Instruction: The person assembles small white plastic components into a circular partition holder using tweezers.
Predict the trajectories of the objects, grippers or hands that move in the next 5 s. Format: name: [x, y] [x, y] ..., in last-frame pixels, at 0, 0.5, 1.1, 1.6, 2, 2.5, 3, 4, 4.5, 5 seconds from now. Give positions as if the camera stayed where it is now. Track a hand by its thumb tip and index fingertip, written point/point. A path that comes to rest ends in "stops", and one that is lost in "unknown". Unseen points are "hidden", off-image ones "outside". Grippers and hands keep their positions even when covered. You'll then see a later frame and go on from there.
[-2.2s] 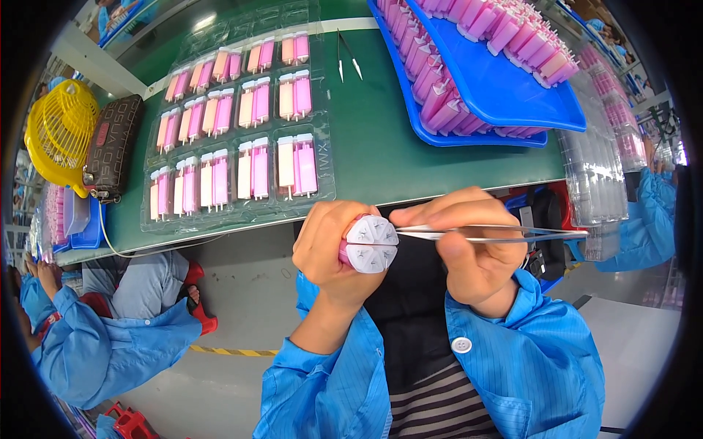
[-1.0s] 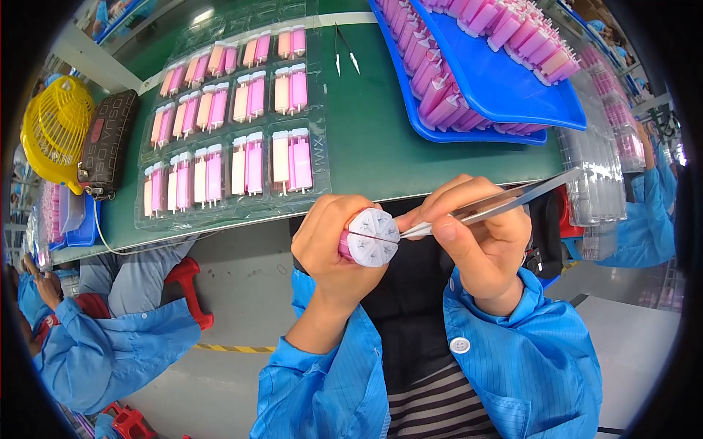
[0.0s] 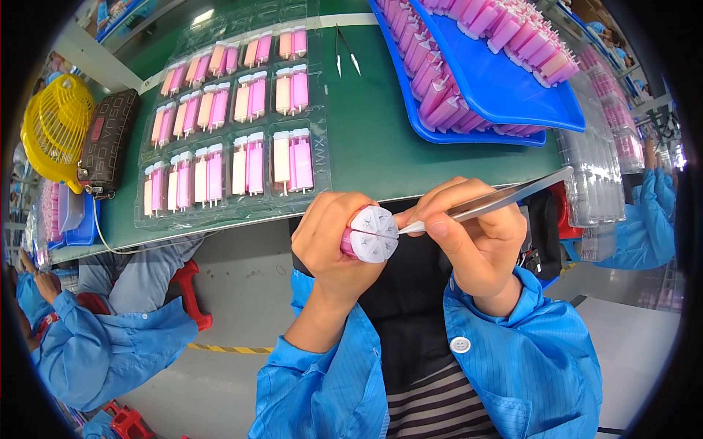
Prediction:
metal tweezers with white tips: [487, 202] [485, 212] [476, 216] [473, 216] [478, 217] [479, 203] [484, 210] [483, 217] [502, 214] [461, 246]
round bundle of pink cartridges with white caps: [371, 235] [366, 232] [389, 232] [392, 234] [392, 234] [384, 227] [383, 227] [386, 228] [377, 224] [380, 228]
left hand: [381, 204]/[367, 203] [388, 216]/[370, 206] [417, 252]/[406, 233] [419, 257]/[410, 237] [420, 257]/[411, 238] [409, 244]/[396, 226] [406, 239]/[393, 221] [409, 230]/[393, 217] [403, 240]/[391, 224] [409, 241]/[397, 217]
right hand: [419, 222]/[420, 212] [415, 230]/[415, 215] [417, 249]/[417, 230] [414, 252]/[413, 233] [414, 251]/[416, 238] [414, 248]/[411, 231] [418, 241]/[423, 232] [414, 242]/[419, 228] [469, 225]/[453, 188] [414, 273]/[397, 215]

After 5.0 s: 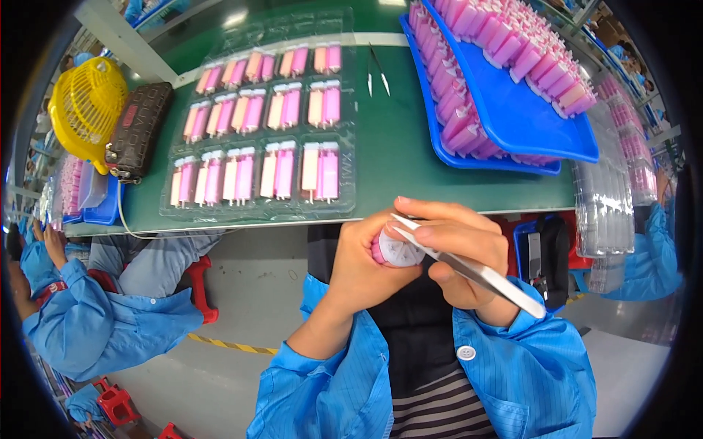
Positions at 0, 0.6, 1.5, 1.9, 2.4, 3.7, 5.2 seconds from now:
metal tweezers with white tips: [468, 267] [484, 215] [480, 223] [477, 223] [461, 218] [472, 193] [468, 240]
round bundle of pink cartridges with white caps: [398, 245] [281, 107] [300, 11] [286, 33] [301, 31] stops
round bundle of pink cartridges with white caps: hidden hidden hidden hidden hidden [404, 192] [423, 232]
left hand: [422, 260]/[415, 236] [306, 118]/[282, 103] [312, 17]/[280, 6] [292, 35]/[288, 31] [449, 46]/[430, 5] [412, 209]/[423, 170] [429, 229]/[449, 204]
right hand: [425, 287]/[415, 234] [455, 224]/[447, 188] [437, 230]/[437, 201] [434, 226]/[437, 198] [427, 213]/[434, 190] [441, 212]/[466, 169] [431, 258]/[454, 226]

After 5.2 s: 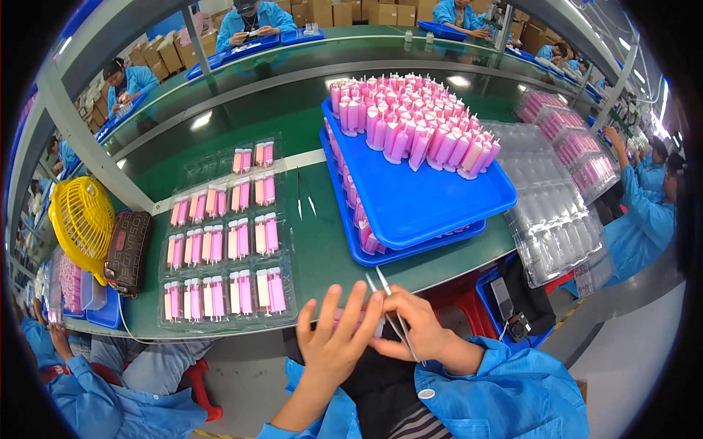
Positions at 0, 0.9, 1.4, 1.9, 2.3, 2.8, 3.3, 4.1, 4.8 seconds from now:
metal tweezers with white tips: [395, 318] [429, 289] [389, 327] [384, 325] [385, 321] [385, 326] [381, 320] [385, 317] [390, 330]
round bundle of pink cartridges with white caps: [354, 322] [348, 336] [356, 341] [356, 339] [356, 340] [356, 339] [361, 344] [350, 337] [351, 334]
left hand: [361, 317]/[367, 297] [369, 330]/[357, 324] [379, 355]/[366, 342] [377, 352]/[365, 337] [377, 353]/[366, 340] [375, 353]/[365, 341] [375, 359]/[368, 343] [366, 327]/[346, 329] [362, 327]/[343, 327]
right hand: [369, 339]/[377, 312] [420, 283]/[398, 278] [357, 359]/[351, 346] [351, 354]/[347, 341] [355, 345]/[351, 340] [349, 354]/[348, 344] [350, 349]/[345, 341] [352, 333]/[348, 326] [343, 344]/[342, 335]

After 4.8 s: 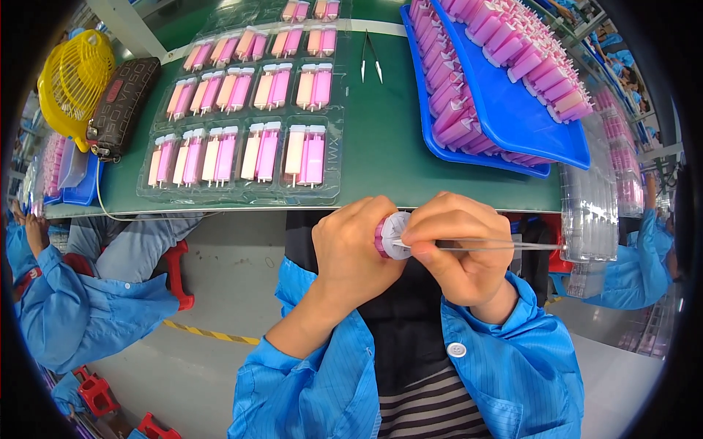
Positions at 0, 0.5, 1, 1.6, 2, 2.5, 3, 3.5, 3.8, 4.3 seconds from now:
metal tweezers with white tips: [479, 245] [484, 227] [487, 226] [485, 219] [484, 217] [488, 221] [492, 222] [493, 225] [495, 224] [481, 240]
left hand: [409, 231]/[391, 225] [417, 234]/[396, 228] [418, 235]/[398, 229] [408, 228]/[392, 220] [408, 226]/[390, 223] [404, 226]/[388, 220] [410, 240]/[396, 225] [410, 238]/[397, 225] [412, 239]/[399, 225] [402, 218]/[391, 217]
right hand: [407, 247]/[412, 235] [426, 237]/[420, 224] [429, 235]/[425, 227] [429, 231]/[423, 217] [434, 225]/[423, 219] [428, 223]/[426, 215] [437, 227]/[434, 213] [438, 225]/[434, 217] [437, 227]/[435, 218] [409, 234]/[412, 225]

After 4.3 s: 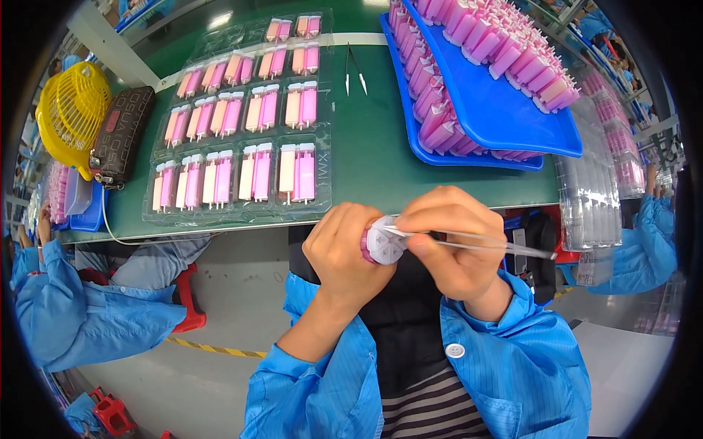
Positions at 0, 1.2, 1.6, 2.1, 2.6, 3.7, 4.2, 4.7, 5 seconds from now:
metal tweezers with white tips: [468, 240] [471, 226] [470, 230] [466, 228] [466, 225] [462, 246] [468, 232] stops
round bundle of pink cartridges with white caps: [383, 240] hidden [378, 245] [366, 245] [368, 247] hidden [366, 251] [364, 249] [366, 245]
right hand: [398, 241]/[399, 232] [418, 225]/[413, 221] [404, 229]/[403, 223] [409, 231]/[405, 215] [408, 226]/[404, 218] [395, 240]/[398, 226] [410, 234]/[407, 223] [403, 246]/[397, 225] [411, 245]/[404, 214]

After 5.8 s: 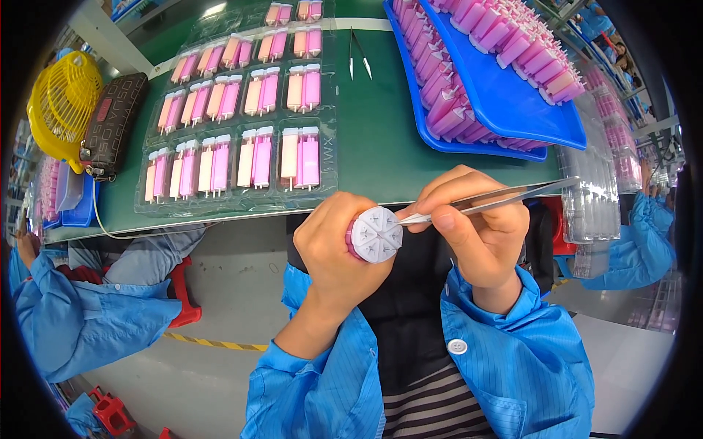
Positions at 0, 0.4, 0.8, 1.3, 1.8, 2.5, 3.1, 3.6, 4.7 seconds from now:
metal tweezers with white tips: [488, 202] [487, 203] [494, 190] [488, 202] [490, 205] [499, 194] [484, 220] [489, 221] [492, 224]
round bundle of pink cartridges with white caps: [375, 235] [378, 238] [375, 238] [378, 233] [379, 233] [371, 228] [383, 236] [386, 239] [389, 241]
left hand: [392, 220]/[374, 215] [390, 220]/[375, 218] [398, 230]/[378, 221] [402, 243]/[385, 228] [402, 241]/[387, 227] [396, 234]/[382, 227] [412, 261]/[401, 242] [414, 266]/[405, 246] [416, 266]/[405, 248]
right hand: [422, 214]/[422, 205] [417, 215]/[419, 208] [432, 204]/[423, 201] [428, 229]/[424, 220] [425, 233]/[423, 223] [461, 206]/[438, 191] [427, 253]/[419, 233] [425, 259]/[421, 244] [430, 262]/[428, 247]

